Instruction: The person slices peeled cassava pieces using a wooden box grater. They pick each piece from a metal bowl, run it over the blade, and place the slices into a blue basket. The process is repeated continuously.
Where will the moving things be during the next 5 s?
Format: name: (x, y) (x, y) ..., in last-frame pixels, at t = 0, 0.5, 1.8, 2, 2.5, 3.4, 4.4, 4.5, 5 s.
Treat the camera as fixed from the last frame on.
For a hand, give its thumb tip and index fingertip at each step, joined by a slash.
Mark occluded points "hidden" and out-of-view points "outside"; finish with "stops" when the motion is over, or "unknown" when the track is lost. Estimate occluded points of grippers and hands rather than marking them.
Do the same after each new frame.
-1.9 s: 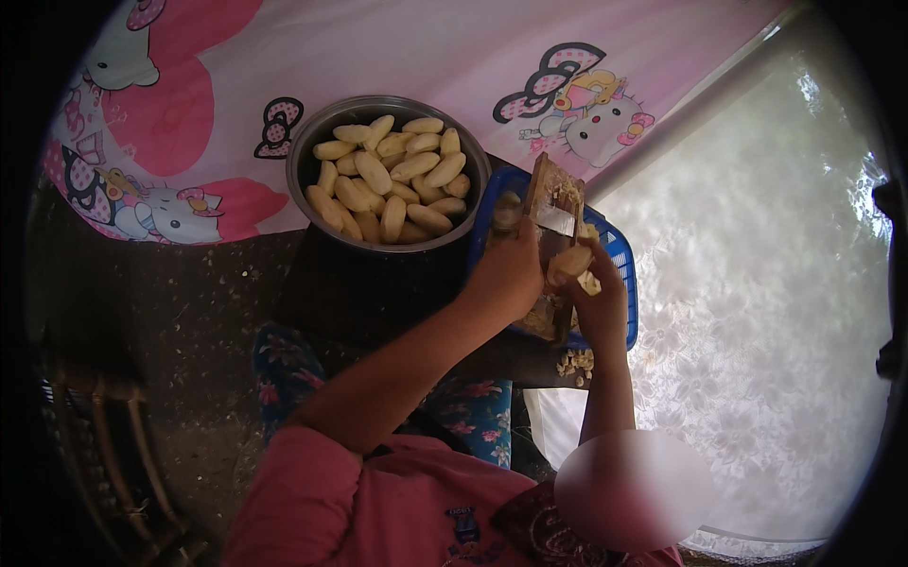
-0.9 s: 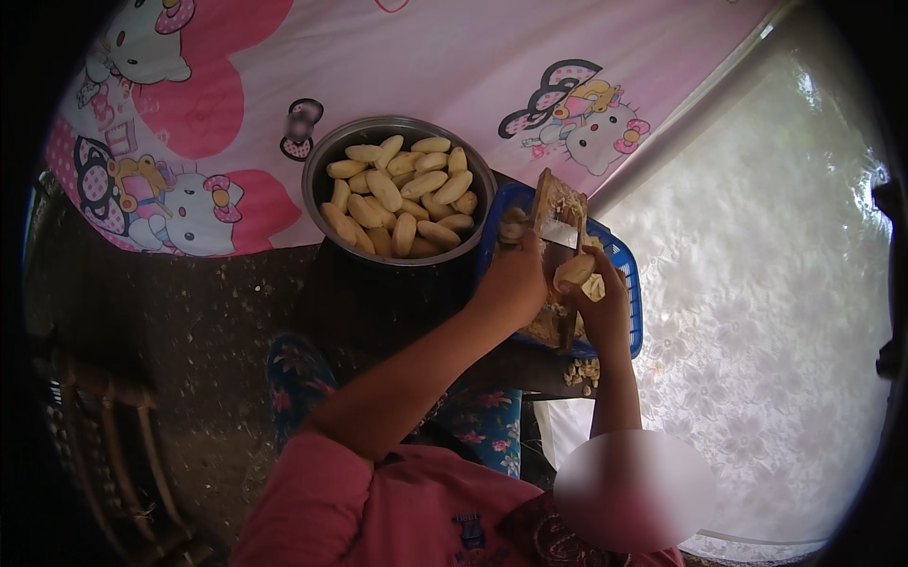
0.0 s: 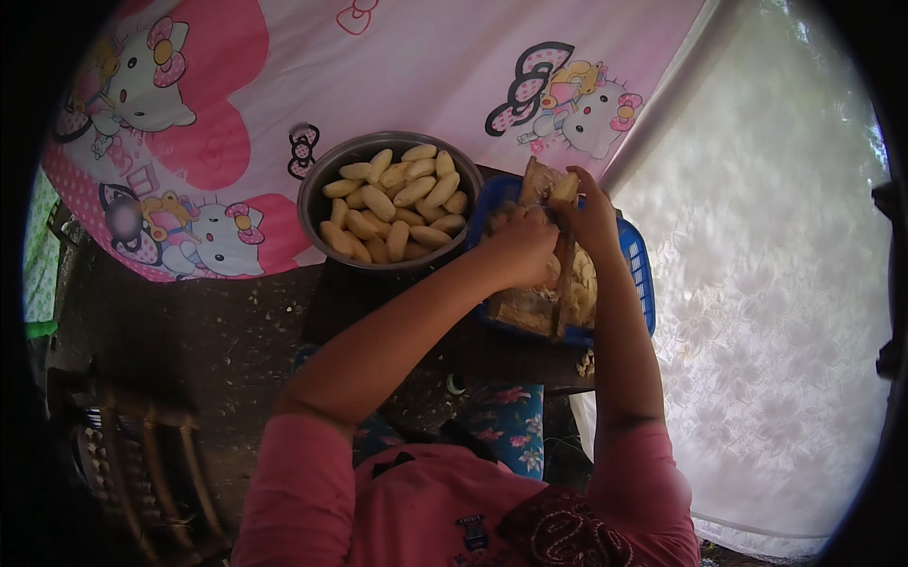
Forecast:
peeled cassava piece: (563, 189) (642, 184) (560, 246) (562, 204) (566, 196) (562, 234) (557, 243) (563, 202) (561, 202)
thin round cassava slice: (572, 254) (591, 241) hidden hidden hidden hidden hidden hidden hidden
left hand: (542, 276)/(544, 249) (586, 245)/(582, 239) (518, 252)/(506, 213) (518, 250)/(507, 221) (520, 249)/(509, 221) (522, 256)/(509, 224) (517, 246)/(506, 221) stops
right hand: (552, 205)/(571, 169) (621, 187)/(652, 168) (546, 263)/(566, 217) (554, 224)/(573, 184) (556, 215)/(573, 182) (553, 248)/(571, 210) (547, 252)/(564, 214) (549, 221)/(567, 189) (549, 219)/(567, 188)

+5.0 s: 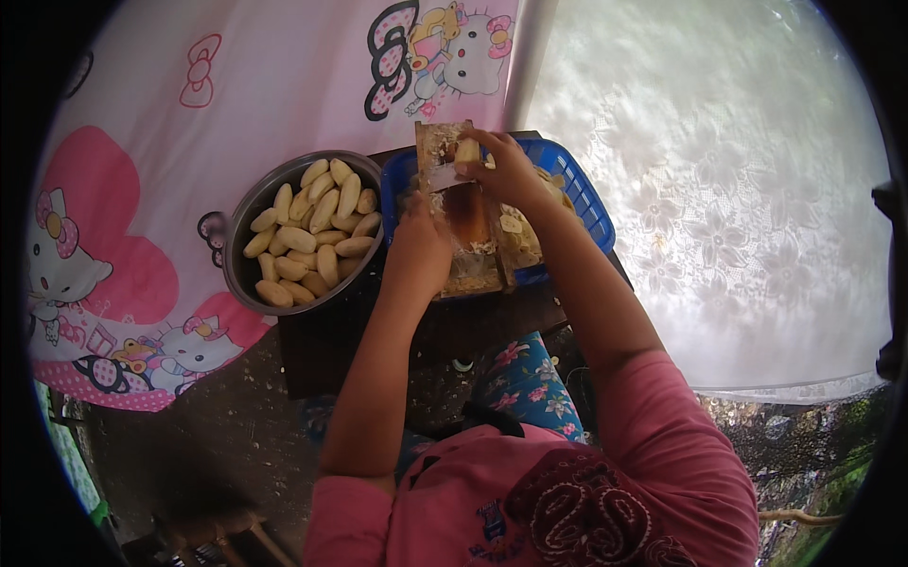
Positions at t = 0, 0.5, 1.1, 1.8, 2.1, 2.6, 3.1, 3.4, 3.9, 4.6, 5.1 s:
wooden slicer with metal blade: (458, 208) (457, 209) (456, 209) (458, 208) (458, 210) (457, 210) (458, 208) (462, 207) (463, 208) (426, 156) (419, 159)
peeled cassava piece: (465, 153) (466, 158) (465, 149) (473, 196) (465, 148) (465, 151) (466, 154) (480, 215) (483, 216) (447, 95) (443, 97)
left hand: (436, 218)/(416, 194) (433, 218)/(414, 196) (433, 216)/(415, 194) (435, 216)/(417, 193) (435, 216)/(415, 194) (435, 215)/(417, 193) (436, 215)/(417, 195) (436, 215)/(418, 196) (439, 218)/(417, 194) (393, 157)/(400, 145) (382, 159)/(390, 144)
right hand: (460, 175)/(465, 137) (461, 181)/(466, 145) (458, 168)/(462, 135) (469, 206)/(470, 172) (457, 163)/(460, 135) (457, 165)/(460, 141) (460, 168)/(464, 141) (471, 215)/(470, 188) (473, 217)/(474, 192) (489, 154)/(482, 142) (474, 169)/(453, 148)

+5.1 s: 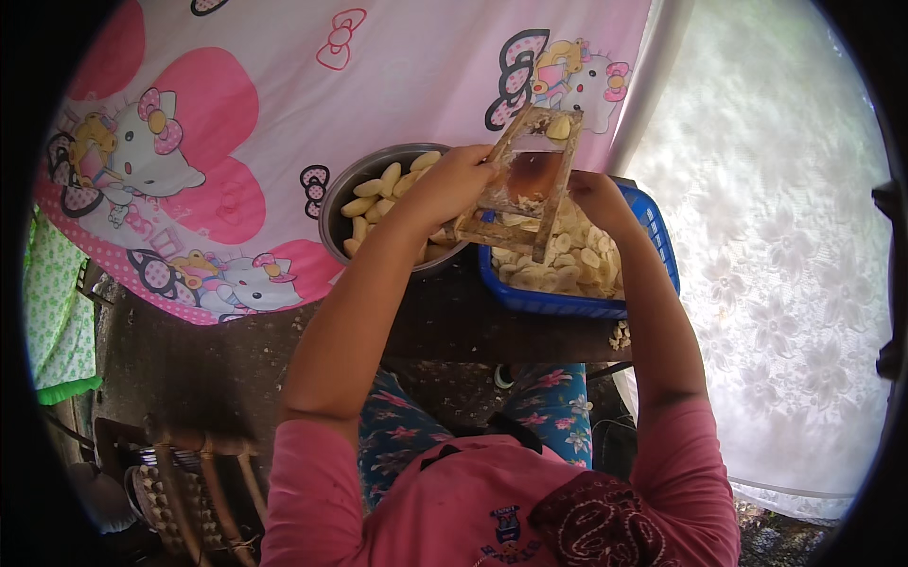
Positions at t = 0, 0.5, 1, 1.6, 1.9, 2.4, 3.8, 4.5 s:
wooden slicer with metal blade: (526, 177) (488, 156) (517, 174) (540, 222) stops
peeled cassava piece: (559, 128) (518, 101) (538, 119) (554, 178) (554, 217) (552, 188) (553, 208) (552, 201)
left hand: (495, 167)/(503, 157) (455, 150)/(464, 139) (490, 170)/(494, 162) (519, 231)/(505, 204) stops
right hand: (571, 201)/(556, 176) (549, 202)/(536, 184) (578, 169)/(570, 159) (552, 185)/(559, 165) (554, 227)/(559, 200) (547, 195)/(554, 175) (548, 208)/(558, 193) (548, 210)/(555, 195)

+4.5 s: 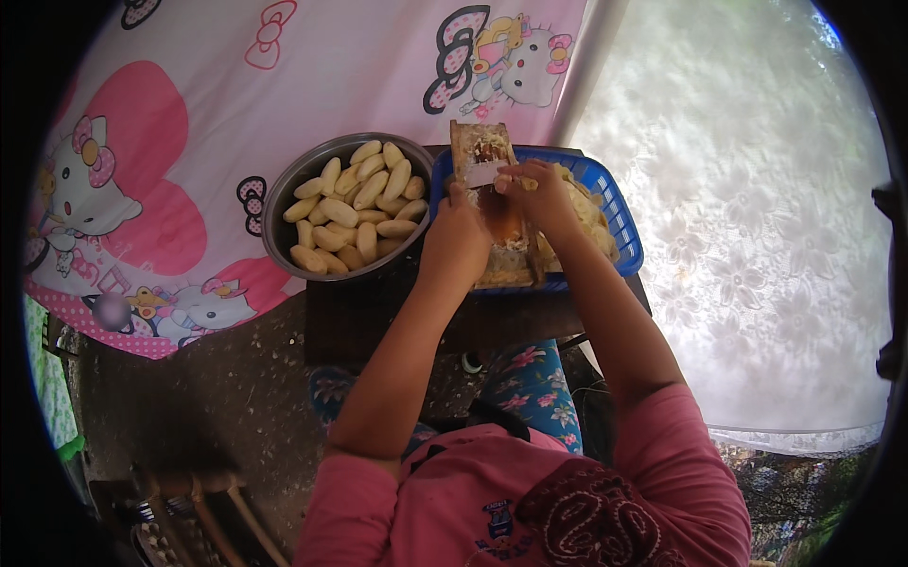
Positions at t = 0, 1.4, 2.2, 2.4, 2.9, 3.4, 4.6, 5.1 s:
wooden slicer with metal blade: (492, 204) (492, 210) (470, 205) (470, 205) (470, 205) (471, 210) (493, 216) (492, 218)
peeled cassava piece: (504, 180) (505, 172) (674, 273) hidden hidden hidden hidden hidden
peeled cassava piece: (397, 180) (397, 180) (397, 180) (392, 173) (390, 155) (526, 184) (513, 176) (518, 185)
left hand: (472, 212)/(453, 187) (476, 219)/(452, 188) (395, 170)/(389, 165) (400, 180)/(389, 171) (390, 158)/(389, 135) (469, 209)/(456, 169) (473, 235)/(450, 196) (472, 233)/(452, 195)
right hand: (500, 190)/(506, 173) (498, 175)/(504, 166) (654, 257)/(655, 253) (618, 282)/(619, 278) (668, 246)/(666, 234) (533, 180)/(527, 149) (501, 182)/(506, 142) (509, 196)/(517, 157)

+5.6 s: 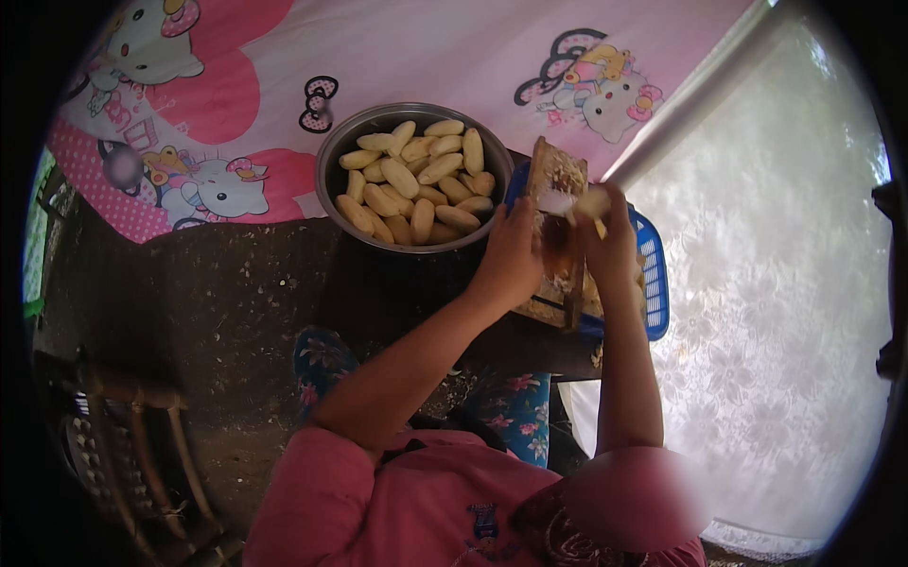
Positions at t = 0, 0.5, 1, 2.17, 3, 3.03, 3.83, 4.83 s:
peeled cassava piece: (590, 206) (588, 210) (587, 205) (585, 167) (585, 208) (581, 190) (577, 219) (569, 238)
right hand: (580, 215)/(601, 182) (579, 219)/(596, 187) (579, 215)/(595, 181) (578, 179)/(591, 154) (576, 219)/(594, 189) (576, 203)/(595, 175) (575, 230)/(592, 196) (569, 249)/(581, 214)

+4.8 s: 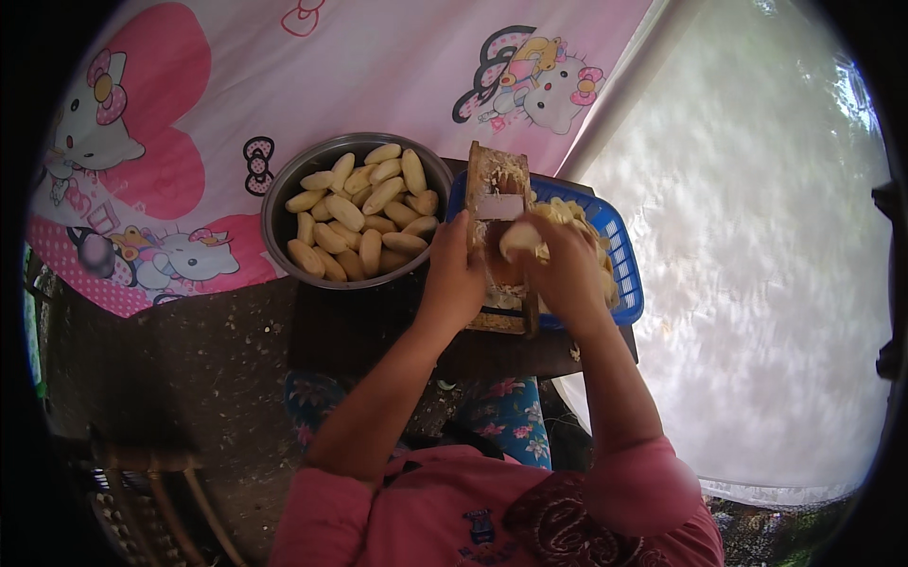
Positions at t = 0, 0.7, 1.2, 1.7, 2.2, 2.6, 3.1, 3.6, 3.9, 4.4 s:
peeled cassava piece: (519, 238) (512, 206) (513, 201) (512, 191) (514, 184) (515, 232) (515, 231) (515, 227) (512, 181) (517, 191)
right hand: (520, 250)/(526, 212) (513, 219)/(516, 189) (510, 208)/(520, 180) (506, 200)/(515, 172) (509, 193)/(517, 165) (514, 248)/(520, 215) (515, 241)/(520, 211) (514, 244)/(520, 209) (508, 183)/(513, 155) (513, 198)/(522, 175)

